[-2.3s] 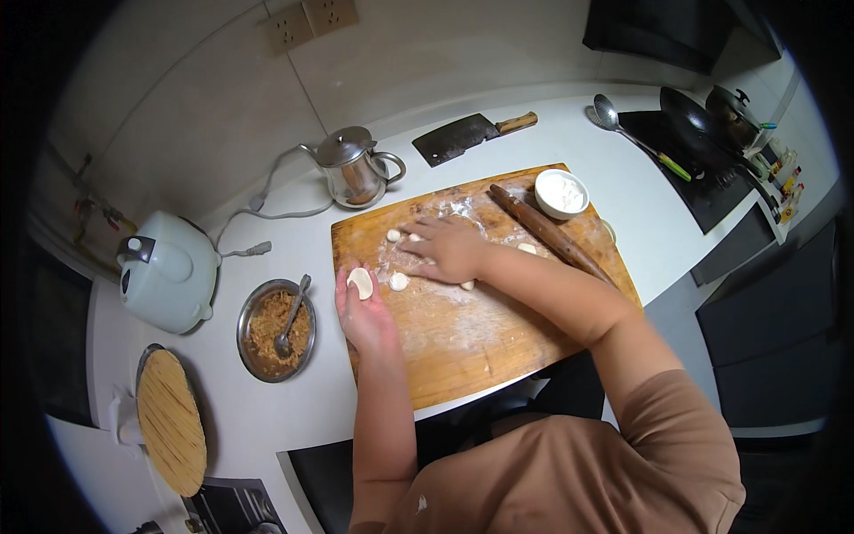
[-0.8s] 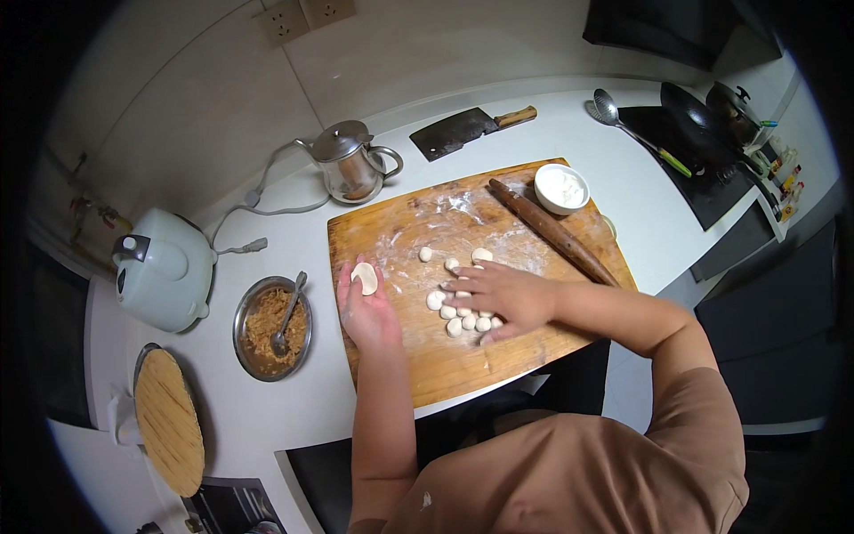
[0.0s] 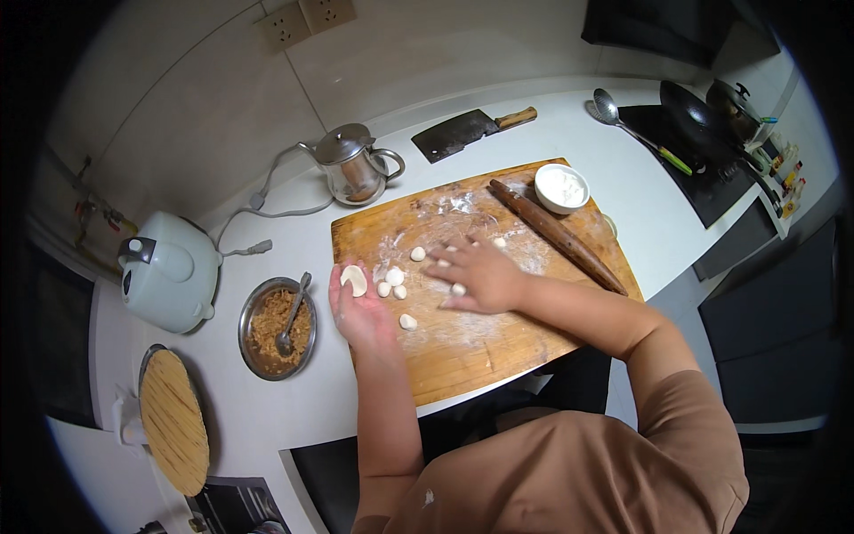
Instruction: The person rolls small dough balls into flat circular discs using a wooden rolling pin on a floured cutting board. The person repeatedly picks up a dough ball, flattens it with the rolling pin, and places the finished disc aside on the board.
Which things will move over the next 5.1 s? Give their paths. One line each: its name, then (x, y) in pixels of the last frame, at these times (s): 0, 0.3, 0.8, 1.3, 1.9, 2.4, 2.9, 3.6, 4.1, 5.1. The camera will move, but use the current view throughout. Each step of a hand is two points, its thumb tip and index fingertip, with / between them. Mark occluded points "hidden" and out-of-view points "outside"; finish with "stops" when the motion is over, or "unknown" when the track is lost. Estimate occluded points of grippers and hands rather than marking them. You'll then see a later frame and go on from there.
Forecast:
wooden rolling pin: (559, 235) (559, 235) (559, 235) (559, 235) (557, 235) (550, 239) (550, 238) (529, 268) (492, 306) (495, 321)
bunch of small dough balls: (451, 278) (391, 287) (460, 230) (448, 211) (448, 223) stops
white dough piece: (354, 280) (335, 285) (367, 277) (374, 274) (475, 302) hidden hidden (491, 311) hidden hidden
white dough piece: hidden hidden (476, 266) (481, 245) stops
left hand: (345, 280)/(334, 266) (330, 284)/(314, 271) (359, 276)/(348, 263) (360, 272)/(356, 257) (468, 298)/(472, 280) (467, 327)/(468, 292) (404, 276)/(373, 247) (457, 347)/(461, 299) (458, 335)/(438, 285) (486, 327)/(477, 302)
right hand: (443, 305)/(426, 268) (385, 321)/(366, 295) (476, 257)/(467, 214) (399, 260)/(384, 232) (559, 264)/(558, 225) (567, 262)/(565, 227) (567, 261)/(566, 228) (559, 284)/(552, 256) (506, 306)/(495, 265) (524, 327)/(510, 290)

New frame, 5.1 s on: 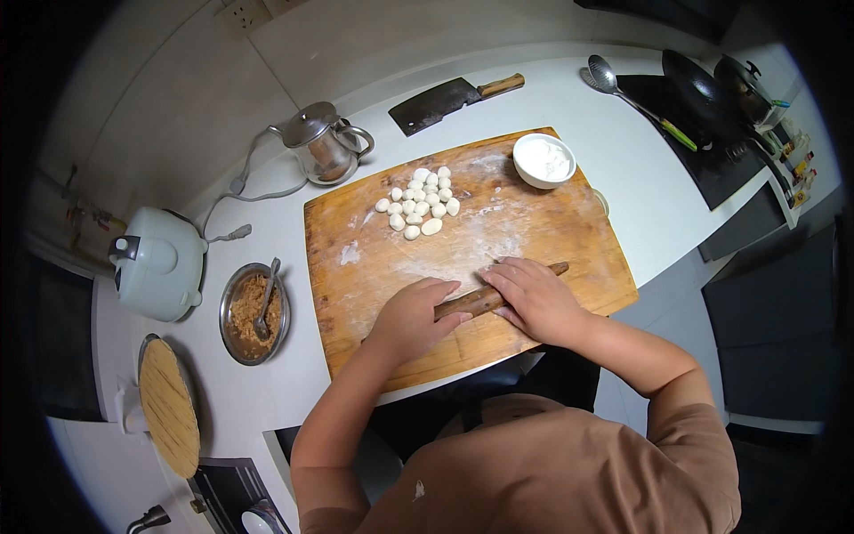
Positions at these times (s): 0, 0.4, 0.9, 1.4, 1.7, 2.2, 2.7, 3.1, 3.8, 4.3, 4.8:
wooden rolling pin: (470, 304) (470, 306) (484, 322) (463, 313) (447, 287) (449, 284) (473, 325) (468, 325) (486, 315) (493, 314) hidden
white dough piece: hidden (467, 291) (451, 281) (447, 304) (447, 304) (447, 304) (446, 300) (375, 273) (330, 254) stops
white dough piece: (431, 227) (431, 227) (431, 227) (431, 227) (431, 227) (431, 227) (431, 227) (431, 227) (431, 227) (455, 278) (452, 280)
left hand: (459, 312)/(452, 284) (460, 297)/(454, 288) (444, 290)/(443, 275) (419, 349)/(407, 303) (408, 309)/(386, 261) (413, 297)/(396, 261) (438, 293)/(431, 284) (370, 262)/(369, 255) (430, 267)/(442, 247) (447, 285)/(454, 259) (447, 293)/(454, 266)
right hand: (501, 312)/(486, 272) (502, 310)/(487, 283) (518, 316)/(501, 302) (489, 318)/(473, 285) (462, 283)/(454, 233) (472, 275)/(467, 227) (503, 333)/(484, 306) (505, 326)/(484, 303) (526, 317)/(508, 294) (532, 314)/(512, 292) unknown

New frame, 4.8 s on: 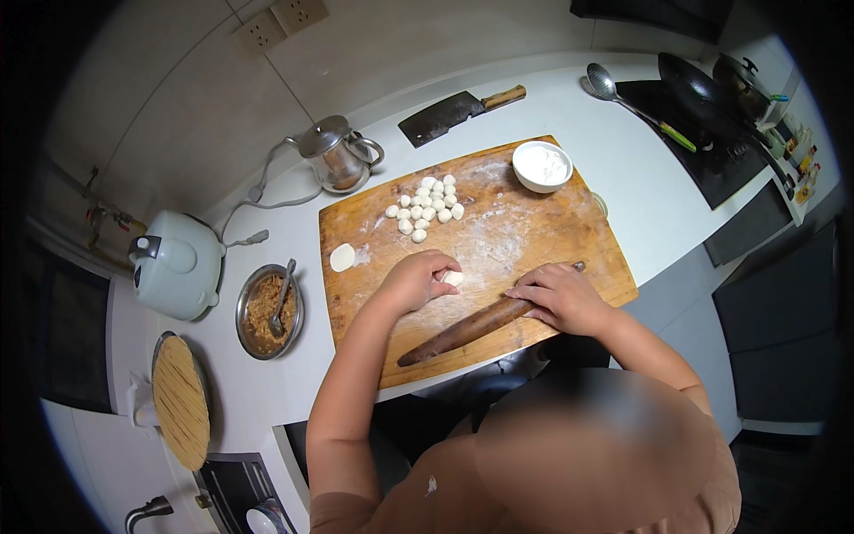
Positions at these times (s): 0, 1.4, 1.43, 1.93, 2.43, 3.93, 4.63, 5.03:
wooden rolling pin: hidden (495, 317) (495, 318) (457, 291) (453, 295) (470, 313) stops
white dough piece: (452, 278) hidden hidden hidden (443, 282) (452, 296) (382, 236) (383, 234)
left hand: (452, 295)/(459, 269) (489, 277)/(496, 233) (486, 267)/(489, 225) (420, 329)/(403, 284) (418, 333)/(397, 284) (443, 297)/(442, 285) (381, 252)/(375, 225) (398, 260)/(377, 225)

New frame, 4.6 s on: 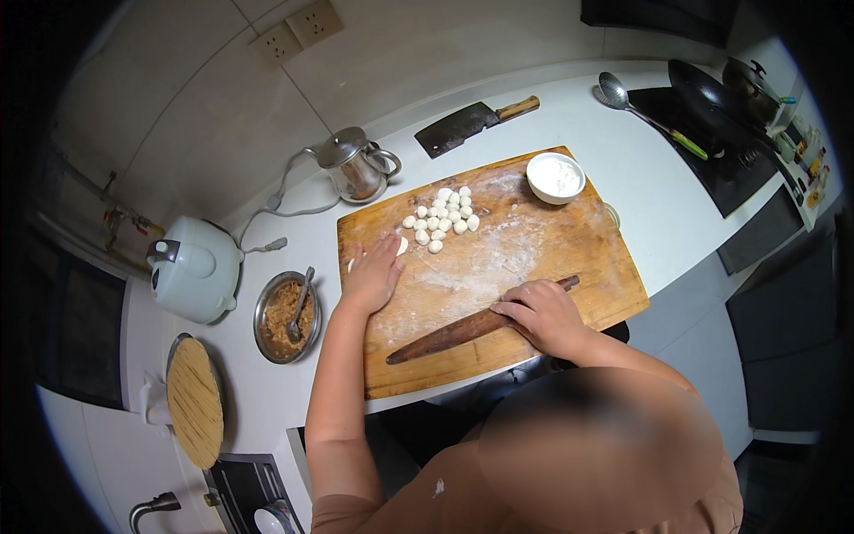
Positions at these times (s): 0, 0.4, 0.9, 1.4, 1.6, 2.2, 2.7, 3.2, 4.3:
wooden rolling pin: (484, 322) (483, 321) (492, 330) (472, 286) (474, 292) (474, 310) (473, 312) (482, 347) (473, 334)
white dough piece: (399, 246) (400, 243) (464, 299) (464, 299) (464, 299) (464, 299) (464, 299) (459, 309) (455, 333)
left hand: (398, 261)/(392, 234) (415, 269)/(394, 235) (456, 320)/(452, 279) (436, 297)/(414, 256) (438, 309)/(419, 264) (428, 329)/(415, 288) (425, 332)/(423, 292) (446, 310)/(447, 303) (443, 336)/(434, 305)
right hand: (512, 320)/(498, 306) (510, 320)/(496, 306) (522, 331)/(504, 313) (484, 273)/(484, 235) (489, 288)/(490, 246) (485, 321)/(479, 273) (496, 329)/(490, 286) (518, 346)/(496, 332) (494, 352)/(477, 313)

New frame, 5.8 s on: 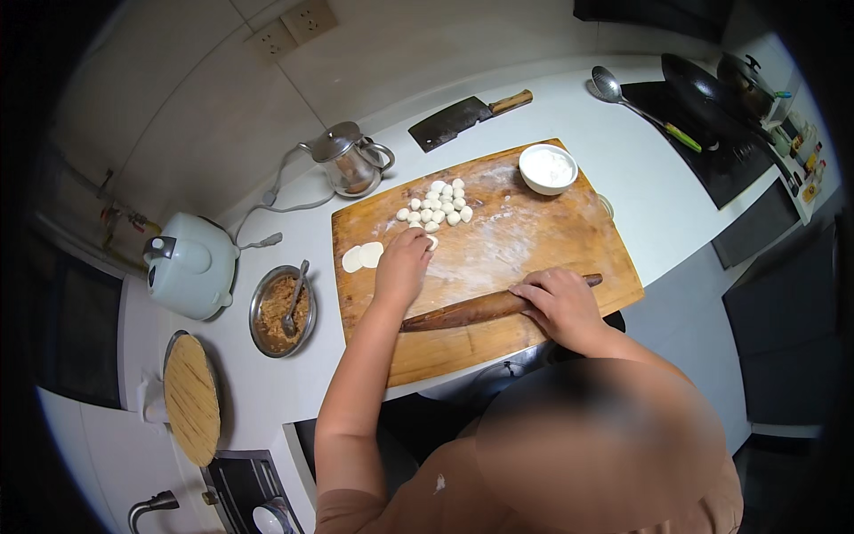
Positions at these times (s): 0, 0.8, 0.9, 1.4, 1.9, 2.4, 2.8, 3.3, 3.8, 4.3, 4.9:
wooden rolling pin: (498, 306) (505, 327) (504, 326) (503, 325) (472, 287) (466, 281) (478, 312) (481, 313) (481, 330) (491, 326) (478, 282)
white dough piece: (430, 242) (448, 271) (450, 275) (464, 297) (464, 297) (464, 297) (464, 297) (468, 302) (413, 253) (463, 257) (472, 277)
left hand: (428, 252)/(429, 242) (505, 303)/(521, 263) (503, 302)/(519, 260) (458, 255)/(452, 216) (433, 309)/(416, 263) (425, 294)/(411, 254) (457, 296)/(453, 282) (473, 310)/(468, 299) (415, 268)/(414, 253) (457, 298)/(461, 255) (441, 323)/(427, 274)
right hand: (525, 311)/(515, 290) (533, 322)/(512, 309) (531, 323)/(510, 311) (530, 322)/(510, 307) (481, 285)/(480, 240) (474, 279)/(477, 233) (499, 322)/(488, 284) (499, 324)/(487, 293) (509, 325)/(491, 313) (516, 322)/(500, 311) (487, 285)/(482, 250)

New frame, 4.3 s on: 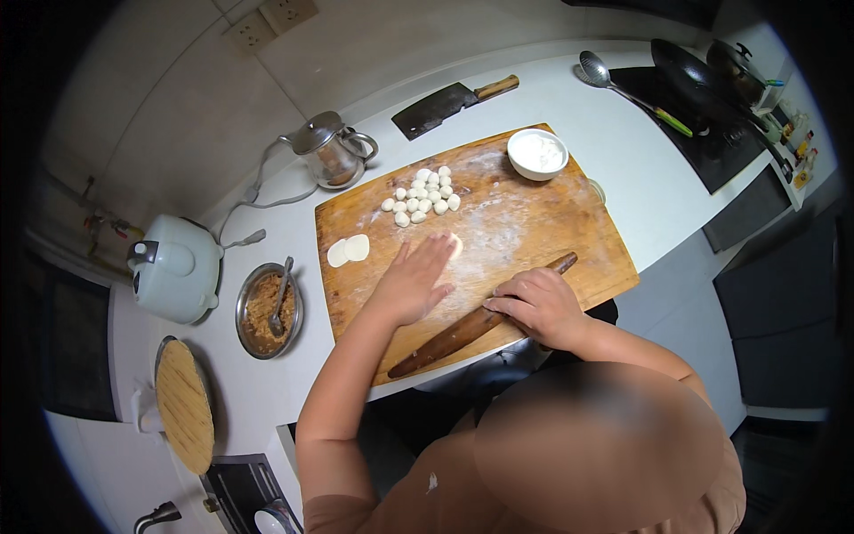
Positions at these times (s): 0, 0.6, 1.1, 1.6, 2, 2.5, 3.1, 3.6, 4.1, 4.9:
wooden rolling pin: (484, 318) (469, 272) (485, 289) (495, 294) (490, 293) (485, 299) (455, 272) (448, 277) (456, 270) (464, 322)
white dough piece: (452, 247) (462, 267) (471, 286) (480, 298) (448, 265) (446, 287) stops
left hand: (447, 289)/(450, 245) (432, 316)/(416, 265) (460, 297)/(445, 265) (478, 295)/(476, 283) (446, 268)/(445, 254) (437, 318)/(440, 283) (421, 300)/(402, 255) (406, 309)/(386, 263) (416, 290)/(402, 247) (413, 307)/(403, 296)
right hand: (510, 312)/(493, 302) (478, 275)/(472, 239) (505, 297)/(491, 268) (511, 298)/(498, 279) (516, 300)/(500, 278) (512, 304)/(494, 282) (466, 273)/(461, 225) (455, 287)/(449, 236) (476, 278)/(482, 227) (497, 326)/(473, 310)

